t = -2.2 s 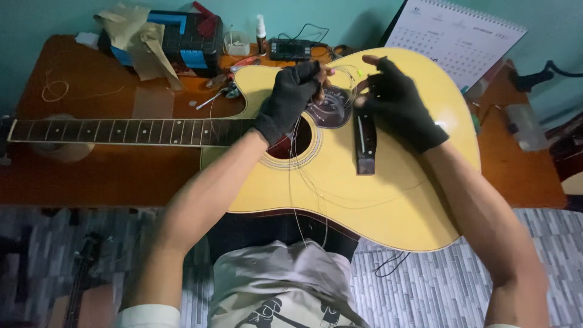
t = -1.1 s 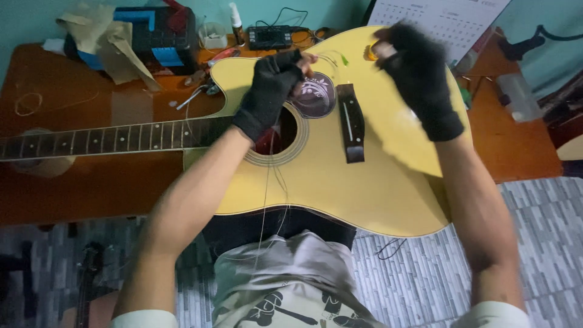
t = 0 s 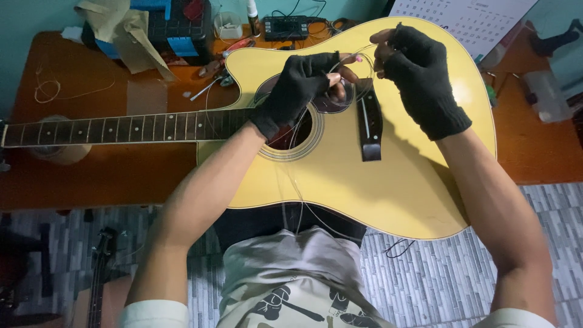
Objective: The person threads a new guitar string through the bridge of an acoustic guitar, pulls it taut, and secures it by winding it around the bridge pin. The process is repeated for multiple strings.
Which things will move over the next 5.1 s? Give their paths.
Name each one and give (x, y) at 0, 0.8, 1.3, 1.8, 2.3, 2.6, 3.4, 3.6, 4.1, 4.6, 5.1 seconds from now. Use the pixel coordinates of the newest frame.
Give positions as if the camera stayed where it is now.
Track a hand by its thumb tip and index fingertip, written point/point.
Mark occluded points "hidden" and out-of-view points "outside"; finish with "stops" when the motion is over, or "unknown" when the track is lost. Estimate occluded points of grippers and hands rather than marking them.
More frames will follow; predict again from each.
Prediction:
bundle of metal guitar strings: (351, 82) (344, 82) (322, 78) (343, 80) (342, 74) (340, 75) (355, 78) (354, 80) (355, 102) (348, 89) (346, 81)
left hand: (338, 74)/(353, 66) (337, 68)/(347, 53) (316, 47)/(323, 32) (332, 62)/(343, 42) (323, 57)/(336, 32) (326, 53)/(337, 31) (338, 75)/(343, 31) (335, 71)/(348, 45) (348, 87)/(363, 55) (335, 67)/(346, 45) (330, 60)/(339, 35)
right hand: (381, 49)/(372, 44) (360, 65)/(367, 67) (347, 94)/(346, 48) (364, 73)/(374, 29) (373, 66)/(369, 49) (372, 58)/(359, 68) (380, 63)/(385, 30) (368, 67)/(382, 27) (371, 69)/(370, 53) (396, 40)/(379, 49) (375, 72)/(368, 72)

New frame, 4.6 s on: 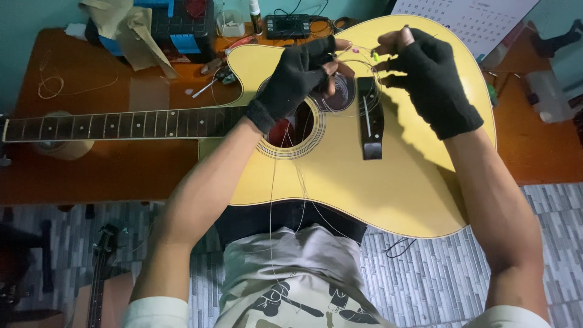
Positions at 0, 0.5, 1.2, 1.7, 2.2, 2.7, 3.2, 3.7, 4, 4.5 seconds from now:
bundle of metal guitar strings: (349, 87) (347, 78) (340, 76) (344, 82) (347, 87) (340, 79) (342, 76) (343, 78) (348, 80) (345, 82)
left hand: (336, 65)/(347, 42) (331, 58)/(341, 33) (324, 45)/(337, 34) (332, 56)/(335, 11) (343, 69)/(346, 25) (329, 60)/(323, 3) (327, 60)/outside (329, 57)/(331, 11) (338, 73)/(337, 14) (331, 58)/(333, 20)
right hand: (396, 37)/(380, 46) (376, 69)/(369, 70) (371, 80)/(370, 77) (366, 90)/(360, 61) (366, 80)/(373, 37) (367, 103)/(363, 39) (374, 81)/(376, 34) (367, 92)/(381, 11) (379, 62)/(381, 36) (369, 65)/(367, 63)

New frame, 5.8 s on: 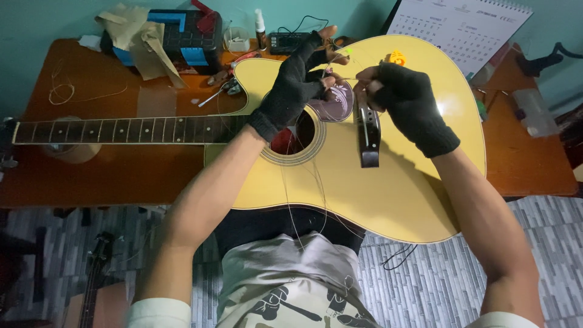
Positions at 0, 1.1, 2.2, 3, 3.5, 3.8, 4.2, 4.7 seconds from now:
bundle of metal guitar strings: (342, 98) (345, 98) (348, 98) (347, 99) (345, 98) (347, 96) (359, 105) (357, 107)
left hand: (335, 79)/(333, 28) (334, 83)/(335, 35) (341, 91)/(347, 76) (338, 80)/(346, 83) (333, 70)/(349, 63) (327, 96)/(339, 29) (343, 102)/(348, 38) (340, 94)/(352, 56)
right hand: (370, 82)/(360, 78) (369, 83)/(367, 72) (374, 78)/(374, 71) (367, 84)/(363, 79) (361, 85)/(363, 76) (371, 82)/(375, 80) (376, 77)/(374, 60) (380, 74)/(384, 65)

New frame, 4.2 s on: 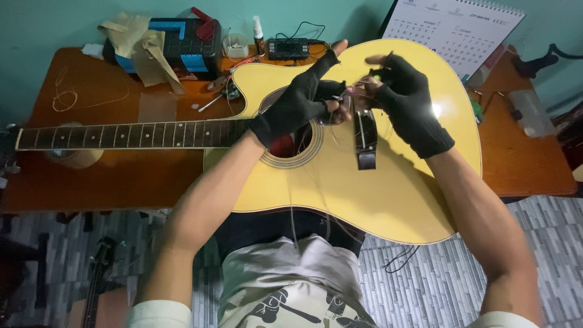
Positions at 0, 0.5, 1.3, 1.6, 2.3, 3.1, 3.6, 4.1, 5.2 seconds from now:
bundle of metal guitar strings: (355, 108) (353, 109) (347, 109) (346, 108) (341, 85) (357, 96) (367, 93) (352, 88) (350, 113)
left hand: (339, 105)/(344, 43) (336, 97)/(347, 60) (340, 90)/(344, 85) (341, 103)/(348, 95) (309, 57)/(330, 54) (311, 70)/(346, 45) (347, 109)/(361, 70) (332, 73)/(339, 69) (342, 87)/(352, 86)
right hand: (371, 80)/(369, 64) (376, 78)/(379, 69) (367, 87)/(368, 67) (386, 73)/(375, 75) (361, 91)/(364, 68) (391, 66)/(400, 41) (403, 59)/(401, 51) (374, 86)/(370, 76) (363, 83)/(364, 72)

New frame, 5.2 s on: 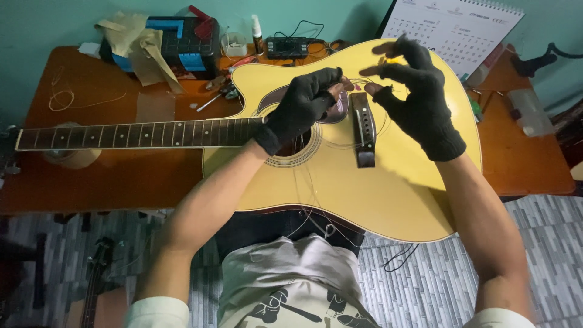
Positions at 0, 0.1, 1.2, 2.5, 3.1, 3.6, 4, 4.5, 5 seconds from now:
bundle of metal guitar strings: (351, 113) (350, 111) (344, 95) (365, 107) (364, 101) (359, 109) (356, 108) (353, 110) (350, 118)
left hand: (343, 87)/(352, 86) (343, 84)/(345, 97) (329, 70)/(330, 77) (336, 99)/(356, 73) (338, 91)/(354, 59) (340, 90)/(353, 82) (337, 85)/(349, 76) (334, 91)/(349, 86) (333, 91)/(349, 80)
right hand: (364, 83)/(365, 73) (365, 78)/(368, 80) (368, 82)/(384, 70) (404, 57)/(401, 64) (402, 58)/(400, 65) (419, 55)/(403, 58) (421, 71)/(405, 52) (394, 76)/(392, 65) (377, 101)/(374, 78)

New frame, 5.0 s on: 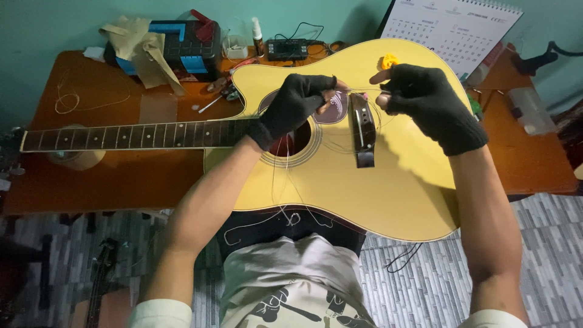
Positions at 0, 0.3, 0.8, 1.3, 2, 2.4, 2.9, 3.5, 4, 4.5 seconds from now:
bundle of metal guitar strings: (348, 117) (347, 116) (350, 113) (349, 109) (334, 123) (328, 126) (334, 125) (338, 122) (360, 98) (364, 102)
left hand: (331, 90)/(346, 80) (334, 90)/(346, 85) (334, 97)/(346, 94) (332, 90)/(345, 87) (356, 109)/(353, 95) (356, 111)/(353, 108) (353, 111)/(352, 106) (352, 112)/(352, 106) (346, 99)/(346, 66) (336, 80)/(347, 107)
right hand: (374, 99)/(371, 77) (381, 111)/(372, 86) (383, 97)/(380, 79) (389, 96)/(383, 67) (353, 116)/(358, 78) (351, 118)/(355, 80) (351, 123)/(350, 86) (367, 108)/(366, 79) (394, 70)/(385, 71) (404, 73)/(399, 78)

